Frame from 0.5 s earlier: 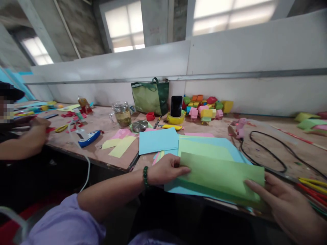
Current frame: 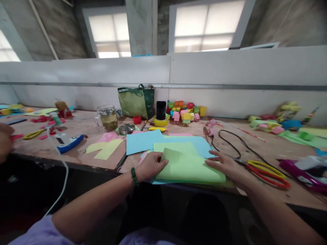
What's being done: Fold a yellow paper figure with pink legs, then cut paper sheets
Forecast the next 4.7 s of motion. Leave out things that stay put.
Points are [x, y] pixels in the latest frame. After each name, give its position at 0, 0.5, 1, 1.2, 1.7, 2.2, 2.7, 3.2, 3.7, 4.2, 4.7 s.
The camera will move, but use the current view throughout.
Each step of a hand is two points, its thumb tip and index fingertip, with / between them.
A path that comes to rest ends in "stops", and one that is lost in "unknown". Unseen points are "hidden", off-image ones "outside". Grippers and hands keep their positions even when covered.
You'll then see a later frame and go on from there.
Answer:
light green paper sheet: [186, 165] [194, 160] [192, 167] [193, 169] [188, 193] [196, 198] [196, 197] [187, 194] [191, 193] [183, 183] [178, 179]
left hand: [167, 160]/[163, 166] [165, 156]/[165, 155] [163, 162]/[157, 162] [167, 169]/[161, 152] [166, 173]/[167, 168] [168, 179]/[168, 173] [168, 179]/[166, 177] [162, 180]/[160, 177] [165, 188]/[165, 184] [157, 179]/[155, 175] [154, 176]/[152, 167]
right hand: [204, 160]/[206, 153] [217, 171]/[219, 169] [228, 195]/[223, 167] [222, 187]/[223, 184] [219, 189]/[215, 186] [225, 186]/[223, 179] [227, 189]/[225, 185] [216, 193]/[217, 193] [218, 197]/[214, 187] [213, 201]/[214, 185] [209, 200]/[213, 182]

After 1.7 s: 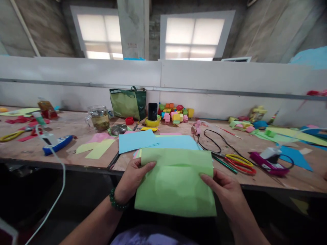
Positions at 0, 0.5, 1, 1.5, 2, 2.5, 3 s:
light green paper sheet: [176, 182] [183, 185] [183, 185] [176, 183] [178, 182] [172, 175] [168, 172]
left hand: [157, 165]/[158, 162] [159, 170]/[159, 166] [159, 171]/[158, 170] [154, 172]/[151, 171] [157, 179]/[157, 177] [149, 172]/[147, 169] [147, 169]/[144, 162]
right hand: [201, 176]/[198, 174] [206, 173]/[205, 168] [207, 176]/[207, 174] [199, 180]/[200, 180] [200, 182]/[198, 176] [196, 186]/[198, 174] [194, 187]/[197, 172]

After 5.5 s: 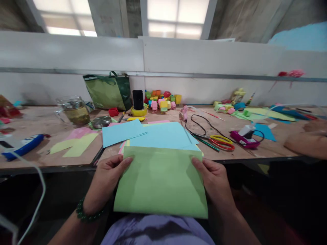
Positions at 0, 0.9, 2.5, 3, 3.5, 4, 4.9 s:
light green paper sheet: [161, 181] [170, 182] [166, 178] [161, 178] [165, 175] [165, 138] [164, 140]
right hand: [193, 160]/[190, 168] [192, 159]/[195, 161] [189, 155]/[192, 158] [189, 154]/[191, 160] unknown

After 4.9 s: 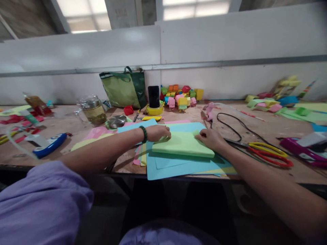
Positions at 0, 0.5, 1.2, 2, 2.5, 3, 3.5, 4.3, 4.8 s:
light green paper sheet: [183, 144] [184, 146] [179, 144] [182, 146] [183, 146] [180, 143] [178, 144] stops
left hand: [163, 136]/[170, 140] [175, 147]/[183, 146] [173, 155]/[180, 147] [172, 156]/[180, 145] [173, 156]/[180, 145] [179, 159]/[179, 145] [169, 196]/[171, 155] [187, 196]/[175, 161] [165, 177]/[154, 157]
right hand: [196, 135]/[200, 140] [197, 137]/[187, 138] [191, 155]/[175, 158] [199, 167]/[194, 170] [220, 161]/[204, 161] [188, 166]/[178, 161] [191, 164]/[177, 160] [196, 168]/[188, 168] [220, 174]/[201, 171]

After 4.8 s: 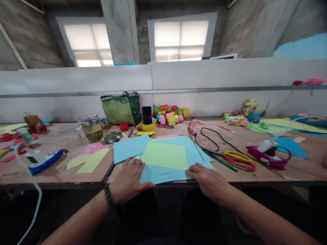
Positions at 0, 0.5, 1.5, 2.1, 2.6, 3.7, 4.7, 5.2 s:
light green paper sheet: [166, 155] [169, 155] [169, 162] [169, 161] [168, 160] hidden hidden [175, 169]
green craft knife: [225, 163] [218, 159] [230, 161] [214, 159] [209, 171] [214, 189] [210, 189] [219, 191]
left hand: [155, 183]/[147, 167] [168, 168]/[163, 159] [179, 167]/[176, 147] [178, 160]/[175, 148] [177, 150]/[173, 145] unknown
right hand: [201, 178]/[186, 178] [228, 160]/[229, 162] [240, 168]/[241, 170] [226, 164]/[223, 164] [218, 170]/[216, 172] [221, 189]/[222, 193] [217, 191]/[218, 195] [227, 194]/[228, 198]

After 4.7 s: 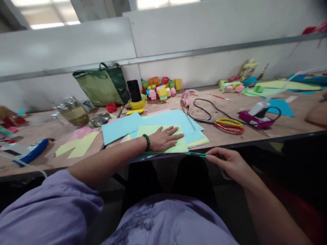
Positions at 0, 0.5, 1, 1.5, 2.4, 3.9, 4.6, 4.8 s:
green craft knife: [200, 154] [208, 155] [207, 156] [201, 155] [192, 156] [183, 157] [173, 159] [169, 159]
right hand: [206, 155]/[207, 158] [215, 156]/[216, 159] [212, 156]/[213, 159] [207, 155]/[208, 158] [197, 156]/[199, 160] [186, 157]/[189, 160] [174, 158]/[176, 161] [171, 159]/[173, 162]

